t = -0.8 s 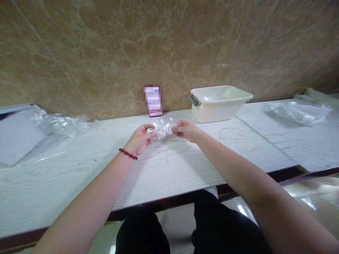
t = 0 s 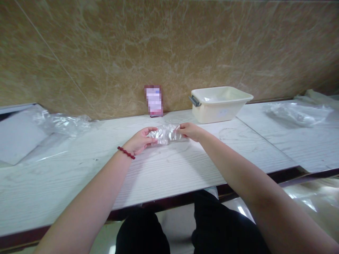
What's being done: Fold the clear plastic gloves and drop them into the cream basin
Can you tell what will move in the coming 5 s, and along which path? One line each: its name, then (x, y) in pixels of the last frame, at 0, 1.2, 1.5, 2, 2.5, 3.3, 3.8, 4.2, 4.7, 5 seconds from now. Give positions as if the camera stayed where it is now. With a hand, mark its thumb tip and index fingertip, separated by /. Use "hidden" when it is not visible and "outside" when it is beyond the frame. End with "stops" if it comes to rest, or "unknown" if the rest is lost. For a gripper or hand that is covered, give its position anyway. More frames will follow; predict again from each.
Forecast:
clear plastic glove: (167, 134) (168, 139) (168, 139) (164, 141) (166, 141) (170, 135) (169, 131) (166, 129) (166, 132) (166, 132)
left hand: (158, 140)/(158, 130) (160, 147)/(164, 139) (161, 147)/(164, 139) (161, 148)/(161, 137) (160, 143)/(161, 135) (164, 142)/(174, 133) (158, 143)/(172, 133) (152, 132)/(150, 120) (162, 135)/(157, 121) (164, 137)/(162, 124)
right hand: (174, 132)/(177, 133) (156, 143)/(153, 136) (159, 142)/(159, 135) (165, 141)/(164, 132) (172, 134)/(175, 127) (170, 131)/(167, 128) (172, 129)/(169, 125) (173, 128)/(169, 124) (171, 130)/(166, 126) (171, 124)/(168, 129)

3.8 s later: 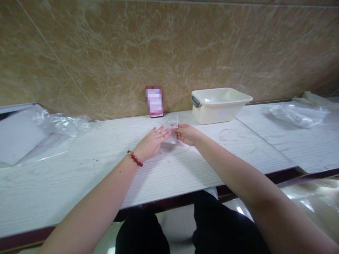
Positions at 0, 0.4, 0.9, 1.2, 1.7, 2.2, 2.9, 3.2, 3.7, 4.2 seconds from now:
left hand: (158, 143)/(173, 133) (153, 133)/(150, 121) (163, 135)/(158, 122) (165, 137)/(163, 125) (163, 134)/(158, 119) (161, 133)/(156, 118) (163, 136)/(160, 121) (163, 137)/(155, 117) (161, 135)/(162, 124) (165, 139)/(165, 127)

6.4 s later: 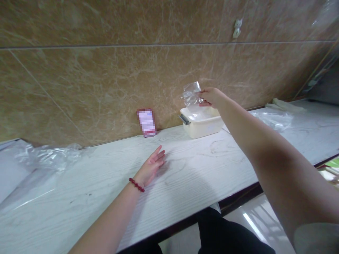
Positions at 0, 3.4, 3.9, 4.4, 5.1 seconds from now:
clear plastic glove: (192, 96) hidden (195, 114) stops
left hand: (164, 161)/(161, 146) (166, 161)/(165, 150) (166, 162)/(165, 151) (166, 162)/(167, 152) (165, 163)/(167, 153)

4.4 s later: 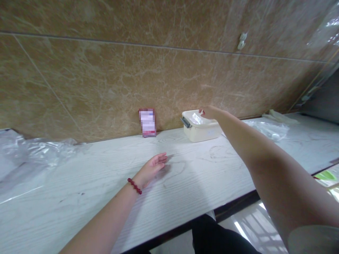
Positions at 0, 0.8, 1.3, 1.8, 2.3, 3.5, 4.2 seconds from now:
clear plastic glove: (26, 179) (26, 179) (26, 179) (26, 179) (26, 179) (23, 177) (14, 174)
left hand: (165, 164)/(167, 154) (165, 165)/(167, 155) (165, 162)/(165, 154) (155, 156)/(157, 149) (133, 152)/(134, 144) (43, 177)/(44, 177) (0, 172)/(8, 171)

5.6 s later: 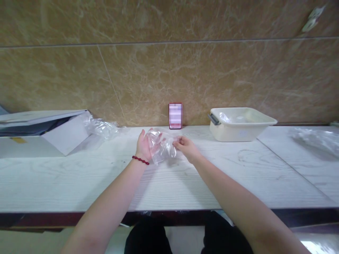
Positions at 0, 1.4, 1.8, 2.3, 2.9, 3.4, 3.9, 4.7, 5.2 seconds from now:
clear plastic glove: (161, 146) (169, 167) (170, 169) (177, 144) (179, 113) (179, 135) (182, 154) (185, 160) (186, 160)
left hand: (146, 131)/(154, 131) (165, 140)/(165, 140) (160, 139)/(161, 139) (168, 136)/(154, 114) (163, 102)/(162, 101) (167, 137)/(166, 138) (169, 163)/(170, 164) (166, 184)/(172, 177) (190, 177)/(188, 160)
right hand: (172, 144)/(173, 142) (178, 152)/(179, 149) (177, 150)/(178, 150) (184, 131)/(183, 131) (189, 106)/(187, 104) (187, 135)/(185, 135) (190, 163)/(184, 155) (208, 194)/(190, 169) (181, 155)/(175, 149)

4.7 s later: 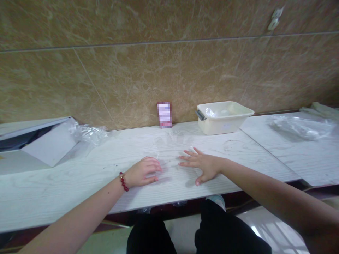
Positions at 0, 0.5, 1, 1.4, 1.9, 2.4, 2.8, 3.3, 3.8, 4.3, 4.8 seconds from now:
left hand: (158, 179)/(164, 172) (181, 170)/(179, 155) (180, 170)/(178, 156) (179, 164)/(174, 151) (173, 153)/(170, 145) (172, 157)/(174, 146) (165, 139)/(163, 132) (163, 160)/(165, 148) (147, 145)/(144, 139) (152, 155)/(147, 154) (142, 151)/(143, 151)
right hand: (197, 183)/(180, 163) (171, 152)/(166, 146) (170, 145)/(167, 138) (177, 129)/(178, 124) (173, 165)/(174, 154) (172, 166)/(174, 153) unknown

